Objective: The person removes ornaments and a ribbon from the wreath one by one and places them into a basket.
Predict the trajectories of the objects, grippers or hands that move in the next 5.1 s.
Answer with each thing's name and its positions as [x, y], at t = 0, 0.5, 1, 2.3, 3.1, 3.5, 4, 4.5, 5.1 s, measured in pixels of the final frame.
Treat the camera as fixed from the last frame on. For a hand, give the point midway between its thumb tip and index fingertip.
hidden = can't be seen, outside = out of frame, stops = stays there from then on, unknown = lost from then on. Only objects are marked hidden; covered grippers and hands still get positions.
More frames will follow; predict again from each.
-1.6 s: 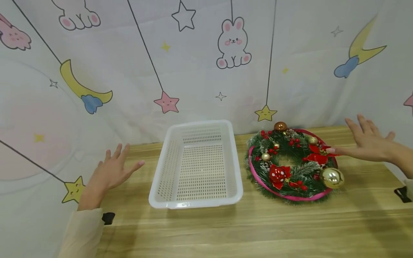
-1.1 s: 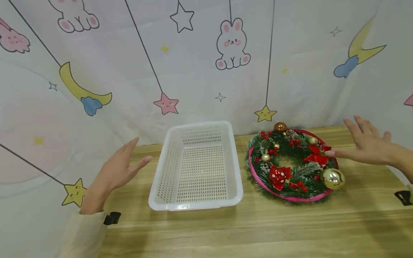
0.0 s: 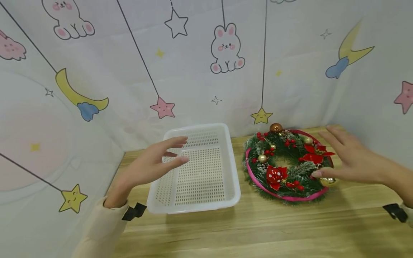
red polka-dot ball ornament: [275, 176] [275, 176] [275, 176] [275, 176] [275, 176] [277, 176] [278, 175] [281, 175] [292, 176]
left hand: [185, 149] [207, 149] [231, 149] [267, 167] [269, 173] [269, 179] [276, 176] [280, 176] [291, 178]
right hand: [311, 152] [302, 163] [293, 180] [290, 194] [292, 197] stops

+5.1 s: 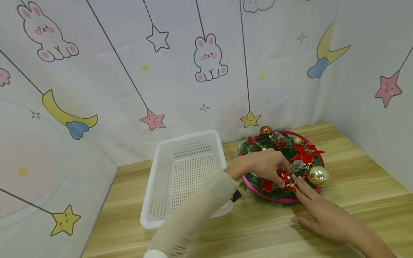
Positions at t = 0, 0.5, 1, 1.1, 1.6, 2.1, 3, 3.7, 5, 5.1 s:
red polka-dot ball ornament: [285, 178] [290, 181] [286, 176] [283, 174] [262, 162] [236, 155] [203, 150] [199, 148] [197, 158] [197, 160]
left hand: [282, 179] [288, 182] [284, 178] [282, 176] [260, 163] [236, 157] [202, 151] [198, 149] [195, 158] [196, 159]
right hand: [285, 200] [286, 203] [286, 204] [285, 203] [285, 202] [283, 192] stops

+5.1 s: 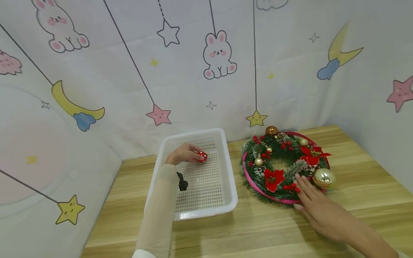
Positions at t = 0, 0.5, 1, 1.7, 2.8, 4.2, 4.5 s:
red polka-dot ball ornament: [201, 157] [205, 156] [213, 158] stops
left hand: [200, 156] [200, 155] [204, 148] [225, 144] [257, 151] [256, 159] [260, 158]

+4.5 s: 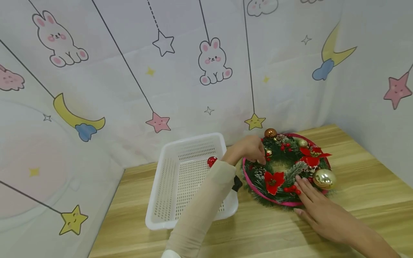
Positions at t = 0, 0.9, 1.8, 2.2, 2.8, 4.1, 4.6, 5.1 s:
small gold ball ornament: hidden hidden hidden hidden hidden [248, 140] [226, 138] [211, 142]
left hand: [258, 161] [268, 153] [271, 152] [274, 155] [267, 148] [246, 140] [224, 138] [209, 142]

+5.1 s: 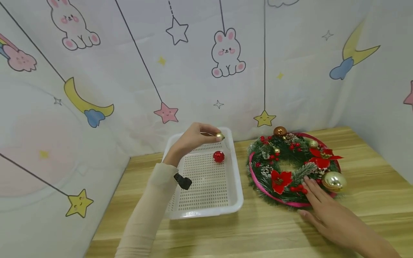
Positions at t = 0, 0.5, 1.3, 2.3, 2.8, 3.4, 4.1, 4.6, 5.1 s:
small gold ball ornament: [219, 137] [208, 142] [199, 152] [197, 160] stops
left hand: [217, 137] [206, 143] [197, 153] [195, 161] [196, 160] [204, 150] [227, 138] [241, 138] [255, 142]

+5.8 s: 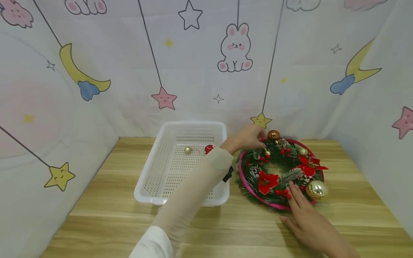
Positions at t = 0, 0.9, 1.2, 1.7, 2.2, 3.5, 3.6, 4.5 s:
small gold ball ornament: [268, 153] [268, 153] hidden hidden hidden [262, 132] [260, 132] [255, 132]
left hand: [262, 142] [271, 146] [267, 152] [267, 153] [267, 154] [259, 132] [257, 132] [250, 137]

